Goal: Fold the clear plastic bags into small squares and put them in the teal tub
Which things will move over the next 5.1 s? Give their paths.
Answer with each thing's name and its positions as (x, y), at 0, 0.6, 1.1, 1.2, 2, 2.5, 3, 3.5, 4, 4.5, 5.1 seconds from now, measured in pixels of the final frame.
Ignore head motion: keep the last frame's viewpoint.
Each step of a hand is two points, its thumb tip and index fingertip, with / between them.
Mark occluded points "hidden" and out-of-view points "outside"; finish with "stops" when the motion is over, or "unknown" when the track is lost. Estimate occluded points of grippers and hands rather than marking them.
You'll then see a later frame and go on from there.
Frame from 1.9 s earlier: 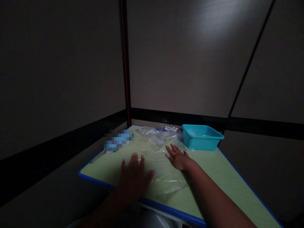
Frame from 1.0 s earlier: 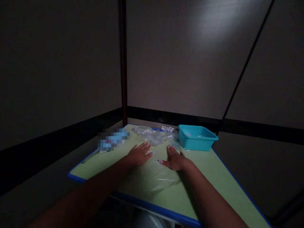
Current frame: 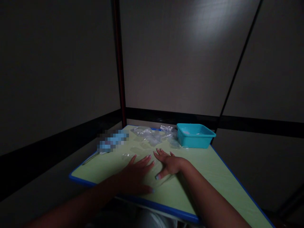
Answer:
clear plastic bag: (150, 171) (149, 165) (151, 169) (151, 169) (154, 165) (157, 166) (153, 166) (153, 165) (153, 167) (150, 165) (149, 166)
left hand: (150, 192)/(155, 163) (136, 205)/(147, 184) (139, 186)/(137, 188) (141, 179)/(139, 181) (148, 157)/(145, 158) (146, 183)/(156, 167) (145, 196)/(156, 175) (147, 147)/(148, 145) (143, 143)/(142, 140) (142, 143)/(141, 142) (142, 142)/(140, 142)
right hand: (159, 180)/(155, 152) (159, 173)/(156, 150) (168, 183)/(159, 149) (169, 183)/(159, 149) (161, 154)/(162, 147) (162, 147)/(165, 154) (159, 164)/(169, 177) (170, 149)/(172, 150) (165, 153)/(169, 151) (165, 148)/(168, 151) (165, 148)/(167, 151)

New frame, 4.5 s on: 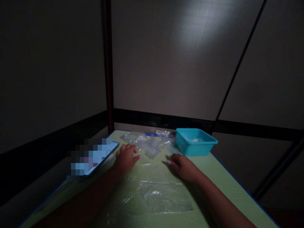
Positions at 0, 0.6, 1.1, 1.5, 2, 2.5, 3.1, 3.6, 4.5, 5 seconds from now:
left hand: (138, 156)/(136, 154) (137, 155)/(135, 154) (138, 154)/(138, 156) (146, 162)/(144, 164) (144, 154)/(145, 158) (145, 172)/(148, 156) (144, 181)/(149, 162) (145, 178)/(150, 164) (143, 174)/(148, 161) (144, 168)/(148, 153)
right hand: (169, 162)/(171, 165) (169, 163)/(170, 165) (168, 163)/(171, 165) (169, 162)/(171, 165) (170, 161)/(172, 165) (167, 166)/(169, 161) (162, 174)/(161, 158) (163, 173)/(161, 158) (165, 167)/(162, 153) (164, 190)/(154, 183)

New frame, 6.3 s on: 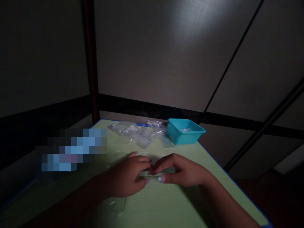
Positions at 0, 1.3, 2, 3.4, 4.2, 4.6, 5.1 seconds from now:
clear plastic bag: (146, 175) (151, 165) (149, 166) (154, 168) (146, 167) stops
left hand: (147, 181)/(156, 172) (139, 143)/(145, 150) (132, 152)/(134, 149) (143, 171)/(150, 159) (146, 169)/(146, 150) (140, 158)/(144, 144) (175, 179)/(166, 158)
right hand: (161, 184)/(151, 178) (170, 164)/(174, 166) (172, 163)/(172, 164) (165, 172)/(177, 186) (148, 166)/(145, 150) (154, 165)/(152, 148) (159, 174)/(159, 154)

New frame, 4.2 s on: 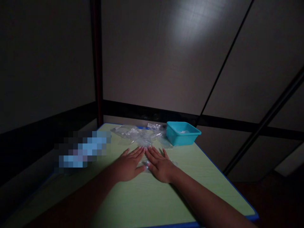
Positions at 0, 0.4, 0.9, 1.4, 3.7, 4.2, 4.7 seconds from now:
clear plastic bag: (146, 165) (148, 170) (154, 178) (151, 178) (159, 191) stops
left hand: (146, 167)/(146, 151) (141, 157)/(144, 145) (171, 174)/(164, 157) (136, 173)/(128, 158) (103, 157)/(106, 176) unknown
right hand: (148, 164)/(146, 150) (153, 163)/(152, 149) (158, 171)/(158, 154) (159, 165)/(159, 152) (177, 152)/(170, 153) (176, 152)/(172, 155) (173, 155)/(174, 157)

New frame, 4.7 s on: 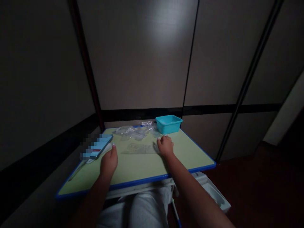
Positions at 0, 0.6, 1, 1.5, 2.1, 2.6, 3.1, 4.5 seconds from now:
left hand: (114, 146)/(117, 156) (115, 146)/(118, 156) (118, 148)/(117, 158) (120, 149)/(118, 156) (140, 153)/(140, 146) (154, 148)/(151, 144) (137, 150)/(134, 144) (130, 152)/(122, 147)
right hand: (158, 139)/(160, 141) (151, 144)/(154, 141) (148, 148)/(149, 142) (146, 151)/(146, 144) (148, 148)/(150, 140) (152, 147)/(152, 140) (151, 147)/(152, 140) (150, 149)/(152, 140)

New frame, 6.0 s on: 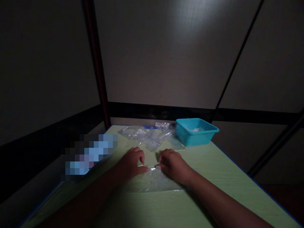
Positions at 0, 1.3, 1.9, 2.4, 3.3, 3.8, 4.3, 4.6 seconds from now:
left hand: (147, 168)/(143, 163) (145, 168)/(142, 165) (140, 168)/(143, 167) (139, 168)/(142, 170) (143, 168)/(143, 170) (143, 168)/(143, 169) (144, 147)/(147, 159) (141, 142)/(148, 161)
right hand: (161, 168)/(160, 163) (158, 168)/(155, 165) (161, 169)/(155, 167) (164, 169)/(157, 167) (164, 169)/(155, 172) (158, 166)/(152, 167) (158, 165)/(155, 165) (161, 161)/(162, 159)

